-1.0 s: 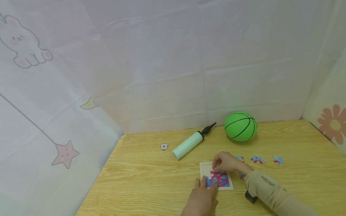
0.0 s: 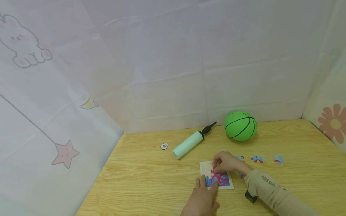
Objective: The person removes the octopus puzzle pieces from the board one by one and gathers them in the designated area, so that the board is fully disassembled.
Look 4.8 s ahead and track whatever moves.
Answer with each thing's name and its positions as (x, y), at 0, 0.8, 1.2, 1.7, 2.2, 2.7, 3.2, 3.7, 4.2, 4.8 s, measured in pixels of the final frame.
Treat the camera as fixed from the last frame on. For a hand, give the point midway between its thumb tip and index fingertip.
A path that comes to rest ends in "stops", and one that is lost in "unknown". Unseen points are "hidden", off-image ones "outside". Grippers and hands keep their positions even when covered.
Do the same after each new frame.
mostly red puzzle piece: (216, 176) (216, 175) (215, 175) (224, 171) (240, 172) (256, 175) (264, 177) (264, 175) (264, 175) (262, 172)
right hand: (210, 170) (210, 170) (207, 169) (218, 166) (233, 166) (249, 169) (257, 172) (257, 170) (255, 170) (230, 167)

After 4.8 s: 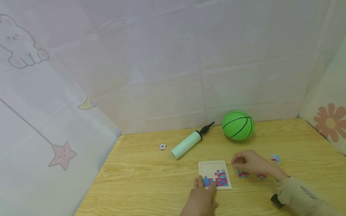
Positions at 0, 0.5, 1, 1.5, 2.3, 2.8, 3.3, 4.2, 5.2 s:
blue puzzle piece with red arc: (221, 174) (221, 174) (221, 175) (221, 175) (221, 176) (221, 174) (221, 175) (230, 172) (256, 167)
right hand: (228, 166) (212, 168) (210, 170) (210, 171) (212, 173) (213, 172) (213, 172) (222, 168) (248, 163)

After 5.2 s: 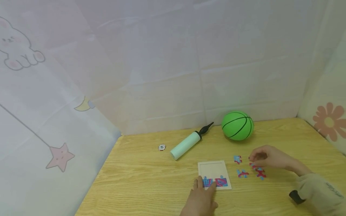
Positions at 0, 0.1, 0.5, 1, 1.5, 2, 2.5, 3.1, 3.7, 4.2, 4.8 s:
blue puzzle piece with red arc: (256, 167) (260, 167) (277, 172) (280, 176) stops
right hand: (248, 163) (251, 162) (267, 168) (272, 172) (271, 171) (251, 166) (214, 173) (200, 176) stops

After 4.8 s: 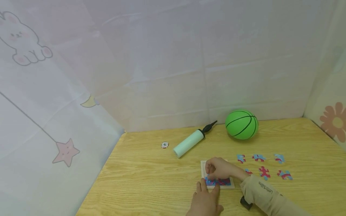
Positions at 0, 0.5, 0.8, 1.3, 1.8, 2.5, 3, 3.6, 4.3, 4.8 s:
blue and purple corner puzzle piece: (210, 181) (213, 177) (222, 175) (244, 174) (252, 184) (250, 188) stops
left hand: (218, 197) (218, 197) (218, 197) (218, 197) (218, 196) (218, 196) (218, 197) (218, 196) (225, 197) (224, 197)
right hand: (204, 176) (207, 171) (216, 170) (238, 169) (246, 178) (243, 182) (242, 182) (231, 177) (211, 174) (209, 177)

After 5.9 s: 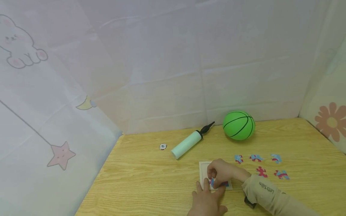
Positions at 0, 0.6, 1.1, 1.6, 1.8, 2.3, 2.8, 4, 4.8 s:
purple, red and blue edge puzzle piece: (213, 182) (213, 181) (213, 182) (214, 182) (214, 180) (234, 177) (260, 186) (270, 192) (270, 192)
right hand: (208, 183) (208, 183) (208, 182) (206, 180) (206, 177) (226, 173) (251, 180) (240, 177) (216, 176)

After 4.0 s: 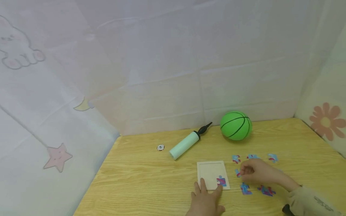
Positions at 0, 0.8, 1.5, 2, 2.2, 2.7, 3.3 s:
purple and red corner puzzle piece: (221, 181) (221, 182) (221, 182) (222, 182) (222, 181) (243, 177) (285, 191)
right hand: (237, 177) (214, 176) (213, 178) (214, 178) (216, 175) (236, 172) (274, 183)

